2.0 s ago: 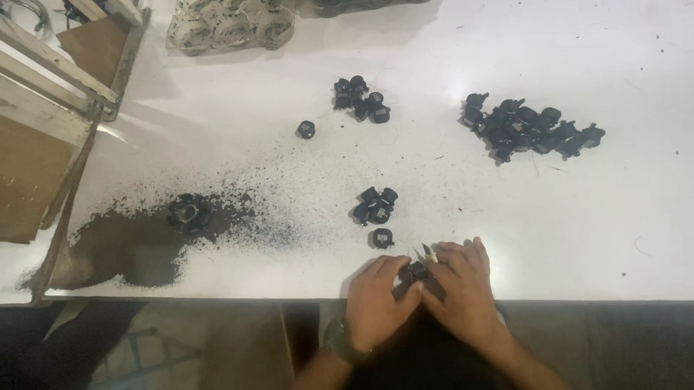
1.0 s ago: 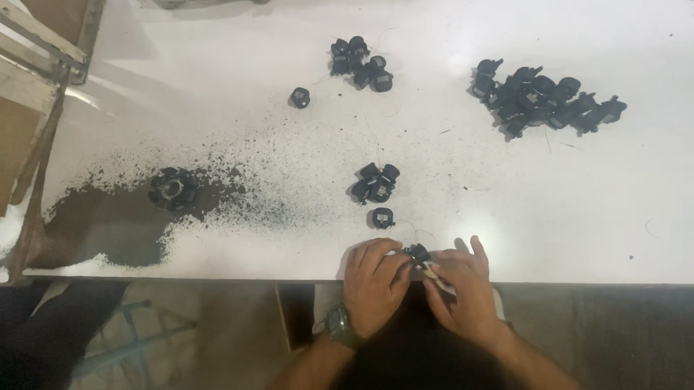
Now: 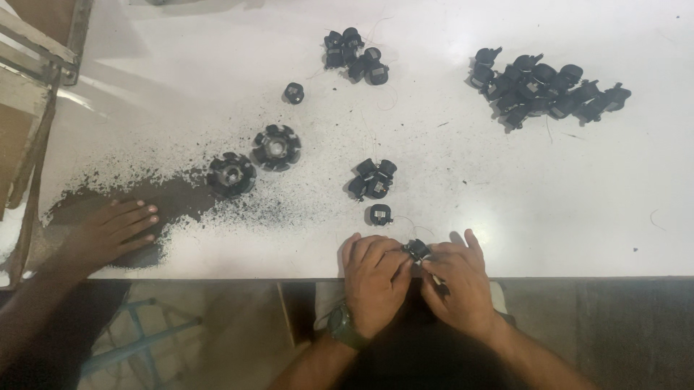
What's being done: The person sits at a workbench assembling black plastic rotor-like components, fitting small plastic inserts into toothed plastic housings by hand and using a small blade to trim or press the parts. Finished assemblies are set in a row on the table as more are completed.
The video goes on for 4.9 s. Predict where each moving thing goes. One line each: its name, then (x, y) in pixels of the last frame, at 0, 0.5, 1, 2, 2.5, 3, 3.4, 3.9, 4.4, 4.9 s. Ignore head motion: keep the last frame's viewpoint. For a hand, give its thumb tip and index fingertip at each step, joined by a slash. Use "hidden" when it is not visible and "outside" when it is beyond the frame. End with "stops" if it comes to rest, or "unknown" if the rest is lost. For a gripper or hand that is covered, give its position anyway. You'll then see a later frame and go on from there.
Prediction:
small blade with yellowish handle: (433, 275) (442, 264) (452, 251) (452, 252) (450, 255) (448, 248) (447, 286) (425, 288) (422, 290) (436, 271)
small black plastic insert: (416, 250) (414, 254) (420, 260) (423, 263) (426, 267) (420, 263) (419, 262) (413, 259) (414, 260) (433, 234)
left hand: (407, 262)/(405, 256) (400, 271)/(400, 262) (410, 270)/(402, 259) (421, 272)/(420, 262) (432, 281)/(432, 269) (415, 273)/(413, 264) (406, 275)/(403, 257) (397, 271)/(394, 269) (395, 273)/(394, 272) (390, 263)/(388, 249)
right hand: (427, 276)/(428, 267) (421, 279)/(417, 270) (436, 285)/(443, 263) (435, 281)/(446, 262) (437, 286)/(444, 261) (437, 282)/(442, 258) (440, 289)/(447, 273) (418, 288)/(420, 276) (417, 288)/(417, 278) (442, 266)/(443, 255)

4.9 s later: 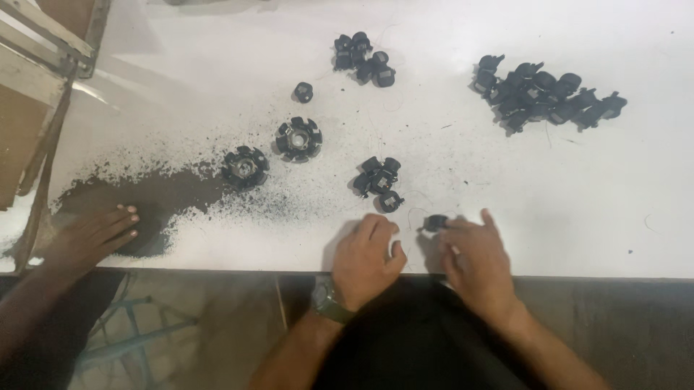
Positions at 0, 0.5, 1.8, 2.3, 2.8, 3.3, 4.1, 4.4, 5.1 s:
small blade with yellowish handle: (438, 250) (453, 231) (453, 237) (435, 266) (435, 267) (435, 267) (436, 252) (436, 246) (447, 224)
small black plastic insert: (436, 223) (502, 163) stops
small black plastic insert: (389, 202) (410, 220) (419, 246) stops
left hand: (395, 241)/(393, 227) (418, 239)/(416, 218) (417, 261)/(408, 244) (406, 256)/(405, 248) (408, 254)/(407, 243) (413, 252)/(415, 245) (401, 249)/(404, 242) (400, 248)/(396, 237) (411, 248)/(412, 239)
right hand: (444, 245)/(445, 233) (446, 266)/(444, 239) (439, 258)/(439, 243) (426, 270)/(428, 255) (427, 272)/(427, 255) (428, 270)/(428, 255) (422, 263)/(421, 255) (432, 260)/(429, 248) (433, 255)/(443, 232)

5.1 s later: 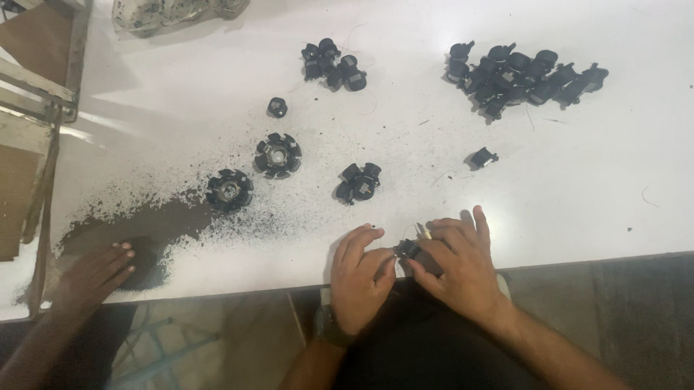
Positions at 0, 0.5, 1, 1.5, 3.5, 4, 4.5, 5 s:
small blade with yellowish handle: (425, 232) (418, 229) (421, 211) (416, 272) hidden hidden hidden (426, 211)
small black plastic insert: (408, 250) (415, 245) (416, 229) (409, 248) hidden hidden hidden (632, 83)
left hand: (390, 262)/(388, 254) (389, 254)/(384, 251) (376, 257)/(370, 256) (384, 269)/(376, 270) (40, 287)/(64, 257) (207, 290)/(212, 281) (342, 273)/(344, 260) (339, 216)/(324, 196)
right hand: (415, 265)/(421, 242) (416, 263)/(416, 240) (420, 239)/(421, 216) (415, 275)/(416, 262) unknown

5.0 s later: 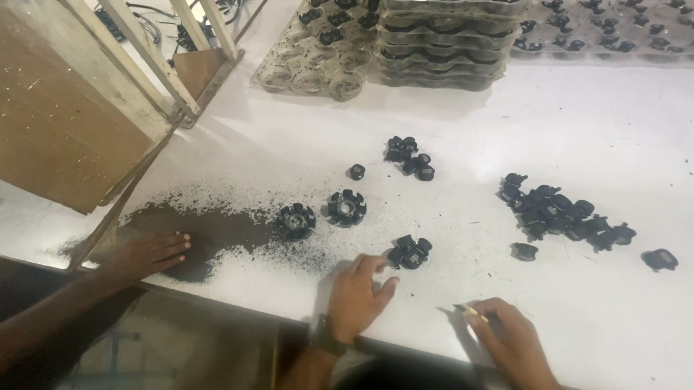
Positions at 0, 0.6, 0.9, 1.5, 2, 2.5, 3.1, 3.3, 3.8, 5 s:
small blade with yellowish handle: (468, 310) (478, 303) (453, 309) (457, 312) (454, 312) (456, 316) (468, 324) (450, 343) (446, 342) (449, 350)
small black plastic insert: (396, 257) (410, 300) (419, 307) (438, 323) stops
left hand: (399, 284)/(388, 264) (409, 308)/(409, 286) (429, 330)/(433, 318) (427, 331)/(428, 322) (425, 329)/(429, 318) (433, 333)/(430, 324) (430, 338)/(428, 323) (431, 332)/(428, 320) (428, 332)/(427, 319) (432, 330)/(431, 327)
right hand: (474, 318)/(476, 311) (485, 316)/(487, 307) (451, 341)/(451, 318) (442, 340)/(454, 319) (438, 341)/(452, 322) (440, 344)/(454, 326) (457, 339)/(461, 328) (446, 345)/(454, 332) (441, 345)/(447, 331) (439, 349)/(444, 335)

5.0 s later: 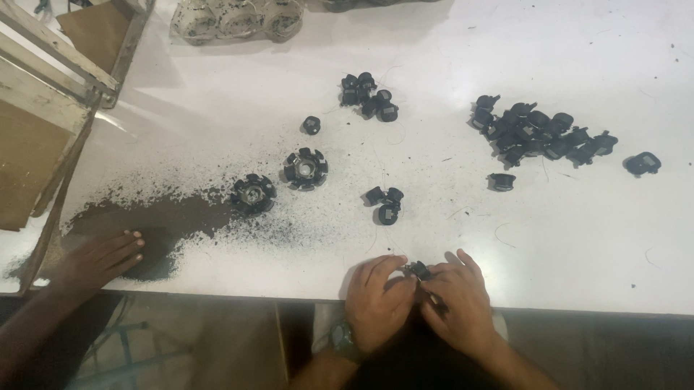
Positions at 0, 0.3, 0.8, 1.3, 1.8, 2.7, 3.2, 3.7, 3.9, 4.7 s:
small blade with yellowish handle: (433, 298) (432, 293) (432, 297) hidden hidden hidden (436, 249) (434, 258) stops
left hand: (411, 282)/(410, 280) (407, 277)/(406, 272) (406, 277)/(404, 272) (404, 277)/(402, 269) (403, 277)/(404, 271) (403, 286)/(401, 275) (412, 280)/(425, 250) (417, 280)/(416, 272) (416, 287)/(416, 277) (409, 286)/(407, 277)
right hand: (423, 297)/(426, 284) (424, 293)/(426, 281) (425, 293)/(428, 285) (423, 292)/(423, 284) (422, 293)/(422, 284) (447, 289)/(444, 281) (429, 286)/(433, 259) (431, 292)/(432, 265) stops

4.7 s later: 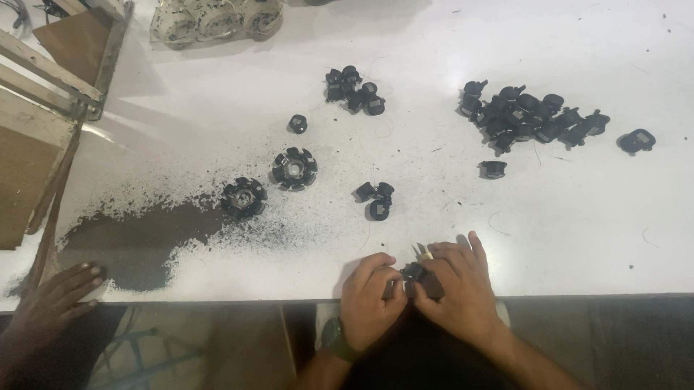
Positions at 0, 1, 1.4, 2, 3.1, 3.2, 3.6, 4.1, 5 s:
small blade with yellowish handle: (424, 252) (423, 258) (422, 257) (421, 252) (429, 304) (430, 303) (434, 286) (438, 264) (443, 277)
small black plastic insert: (413, 273) (408, 296) (396, 297) (382, 307) (351, 321) (353, 320) (378, 302) (417, 184) (417, 184)
left hand: (399, 284)/(396, 276) (399, 282)/(395, 273) (396, 285)/(393, 276) (401, 293)/(393, 283) (393, 291)/(390, 290) (393, 291)/(390, 291) (391, 286)/(388, 287) (375, 285)/(371, 283) (331, 341)/(328, 324)
right hand: (417, 287)/(425, 263) (420, 295)/(421, 267) (418, 290)/(422, 267) (419, 290)/(421, 266) (420, 296)/(418, 287) (421, 296)/(419, 289) (430, 316)/(428, 313) (438, 271)/(443, 258) (445, 281)/(441, 278)

